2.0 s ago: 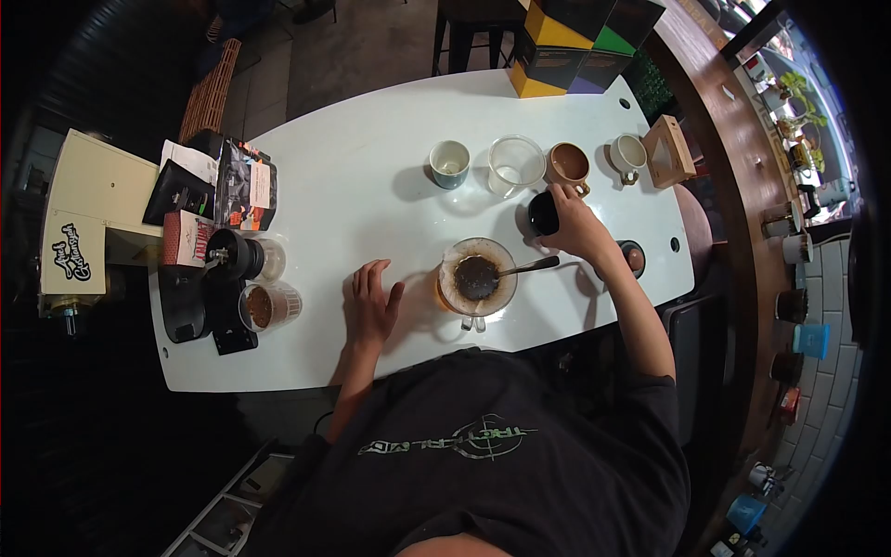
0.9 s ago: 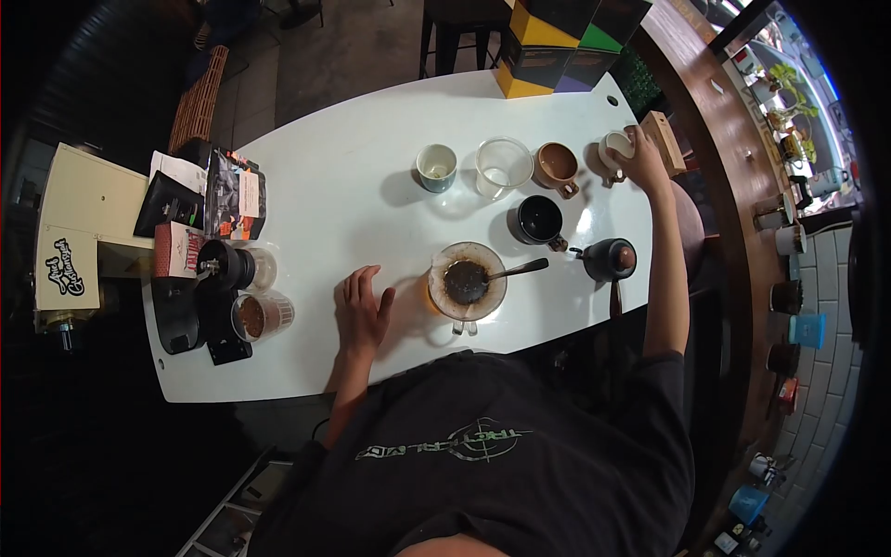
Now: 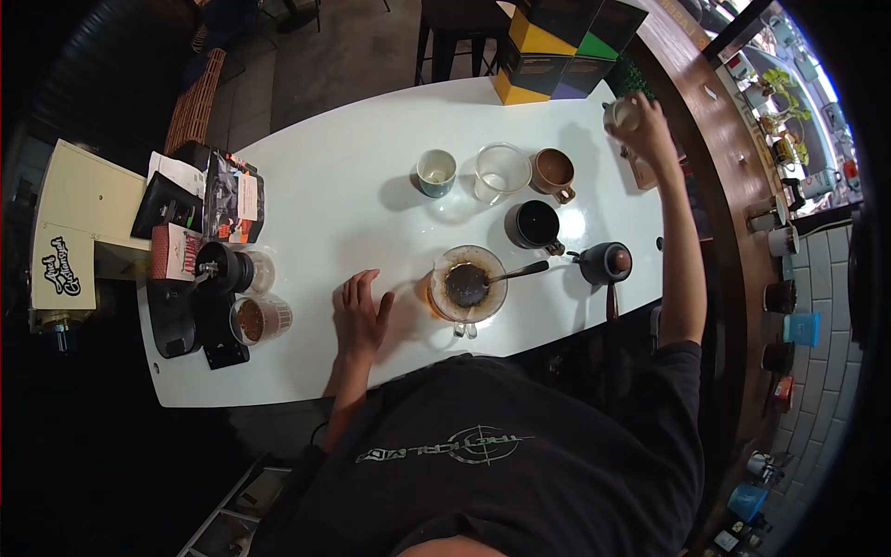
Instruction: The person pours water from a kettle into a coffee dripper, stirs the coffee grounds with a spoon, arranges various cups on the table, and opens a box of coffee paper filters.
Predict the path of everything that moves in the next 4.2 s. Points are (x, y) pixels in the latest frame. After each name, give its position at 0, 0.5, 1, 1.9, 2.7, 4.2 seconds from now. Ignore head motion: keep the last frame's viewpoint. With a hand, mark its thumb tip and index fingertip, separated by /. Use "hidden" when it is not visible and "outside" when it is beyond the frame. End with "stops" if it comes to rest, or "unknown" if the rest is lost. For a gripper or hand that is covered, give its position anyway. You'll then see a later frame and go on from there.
cream mug with brown handle: (622, 117) (357, 175) (347, 233) (355, 230) stops
cardboard box of coffee paper filters: (642, 170) (642, 170) (642, 170) (642, 170) (661, 162) (696, 271)
left hand: (393, 292)/(376, 273) (392, 291)/(372, 271) (391, 292)/(369, 272) (393, 293)/(374, 274) (551, 453)/(524, 436) (705, 273)/(691, 238)
right hand: (611, 126)/(627, 95) (380, 206)/(344, 150) (370, 250)/(329, 223) (481, 24)/outside (672, 181)/(682, 166) (719, 295)/(736, 268)

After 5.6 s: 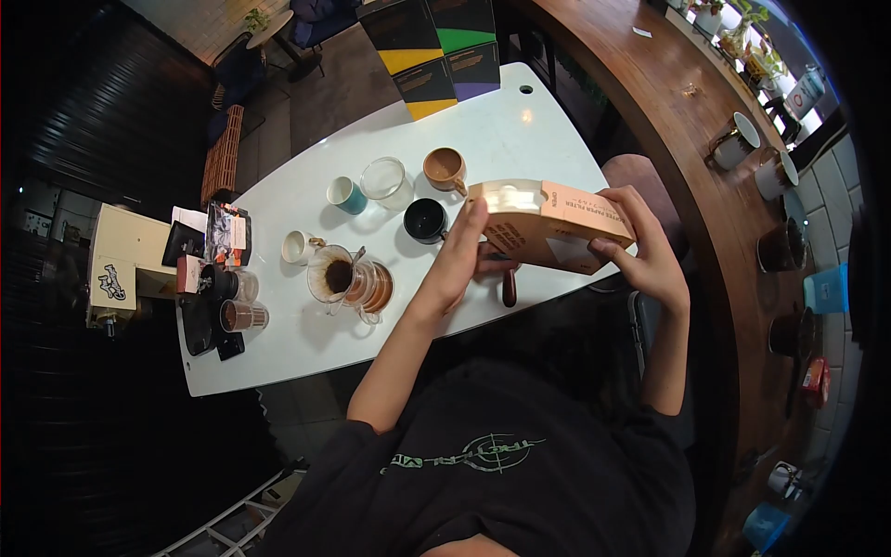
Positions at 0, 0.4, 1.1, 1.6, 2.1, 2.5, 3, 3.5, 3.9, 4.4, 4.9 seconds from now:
cardboard box of coffee paper filters: (550, 226) (549, 227) (554, 240) (552, 244) (547, 250) (570, 189) (565, 142) stops
left hand: (475, 194)/(501, 196) (512, 223)/(503, 189) (522, 258)/(501, 194) (517, 258)/(497, 199) (520, 253)/(498, 195) (465, 233)/(444, 198) (463, 333)/(467, 328) (423, 360)/(422, 363) (287, 361)/(302, 379) (288, 354)/(307, 378) (268, 347)/(271, 352)
right hand: (594, 245)/(600, 203) (575, 255)/(580, 207) (582, 263)/(584, 217) (579, 265)/(580, 218) (576, 277)/(576, 225) (594, 199)/(612, 171) (572, 145)/(588, 131) (587, 158)/(602, 141) (472, 278)/(471, 292) (376, 266)/(382, 287) (357, 267)/(369, 286)

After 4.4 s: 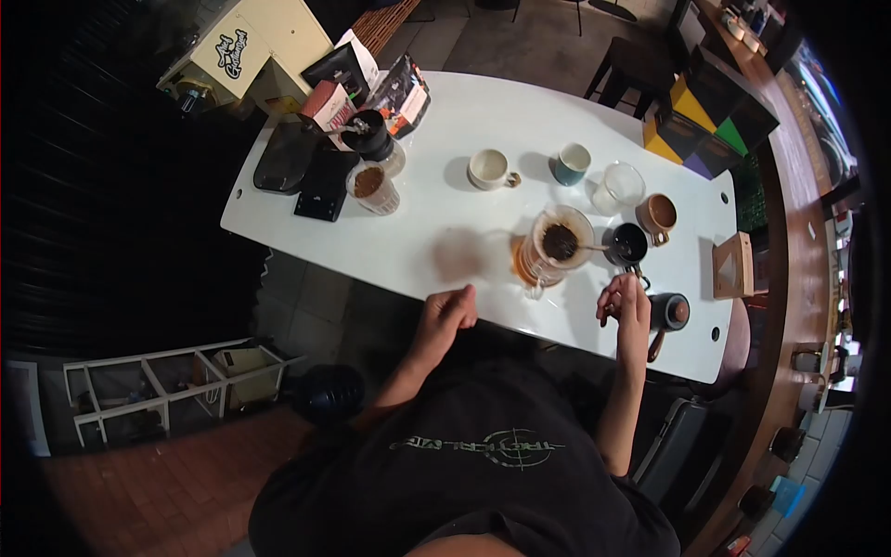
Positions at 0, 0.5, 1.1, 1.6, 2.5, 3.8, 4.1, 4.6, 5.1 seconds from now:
left hand: (469, 285)/(466, 321) (441, 259)/(437, 265) (522, 246)/(518, 244) (533, 267)/(526, 261) (532, 273)/(536, 272) (538, 263)/(537, 271) stops
right hand: (633, 275)/(610, 289) (609, 258)/(599, 279) (600, 258)/(606, 276) (609, 240)/(608, 257) (592, 269)/(599, 264) (591, 257)/(597, 260) (596, 251)/(603, 254) stops

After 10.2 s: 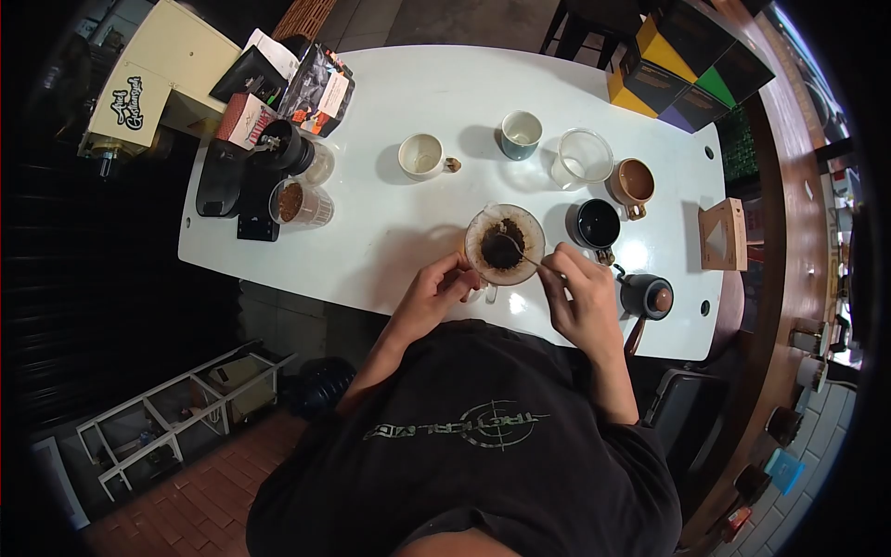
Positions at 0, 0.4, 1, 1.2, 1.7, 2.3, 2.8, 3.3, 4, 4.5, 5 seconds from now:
left hand: (476, 276)/(477, 281) (478, 274)/(478, 282) (476, 276)/(477, 283) (475, 276)/(477, 282) (475, 280)/(476, 283) (455, 542)/outside (517, 549)/(523, 533) (452, 537)/(447, 528) (475, 280)/(473, 271) (478, 281)/(475, 285) (478, 282)/(476, 285)
right hand: (532, 273)/(547, 274) (539, 265)/(553, 268) (539, 268)/(549, 272) (545, 260)/(554, 267) (534, 266)/(542, 268) (537, 266)/(541, 265) (537, 266)/(544, 267) (540, 272)/(545, 271) (542, 261)/(552, 269) stops

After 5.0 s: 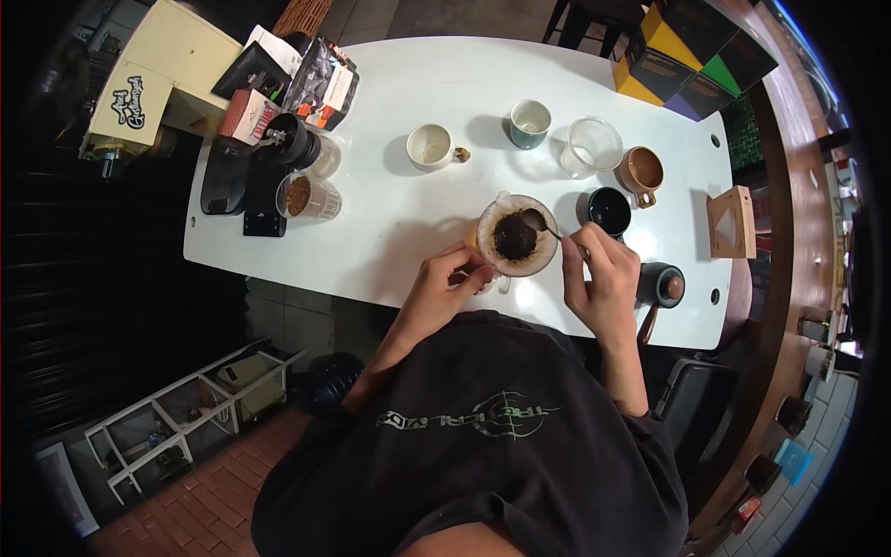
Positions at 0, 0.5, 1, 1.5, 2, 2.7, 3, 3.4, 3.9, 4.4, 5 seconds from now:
metal spoon: (553, 233) (539, 246) (532, 244) (535, 244) (547, 241) (535, 247) (535, 253) (523, 254) (520, 256) (535, 249) (539, 251)
left hand: (492, 272)/(490, 275) (493, 273)/(491, 278) (495, 271)/(489, 279) (496, 271)/(488, 280) (497, 275)/(494, 281) (493, 272)/(497, 277) (489, 273)/(498, 278) (476, 266)/(486, 275) (482, 261)/(488, 271) (485, 254)/(487, 271) (490, 254)/(488, 269)
right hand: (555, 244)/(567, 250) (541, 254)/(558, 257) (546, 269)/(546, 254) (547, 267)/(549, 256) (562, 259)/(562, 254) (554, 259)/(549, 254) (552, 266)/(547, 261) (539, 263)/(534, 260) (526, 266)/(528, 263) (551, 258)/(546, 255) (558, 255)/(554, 254)

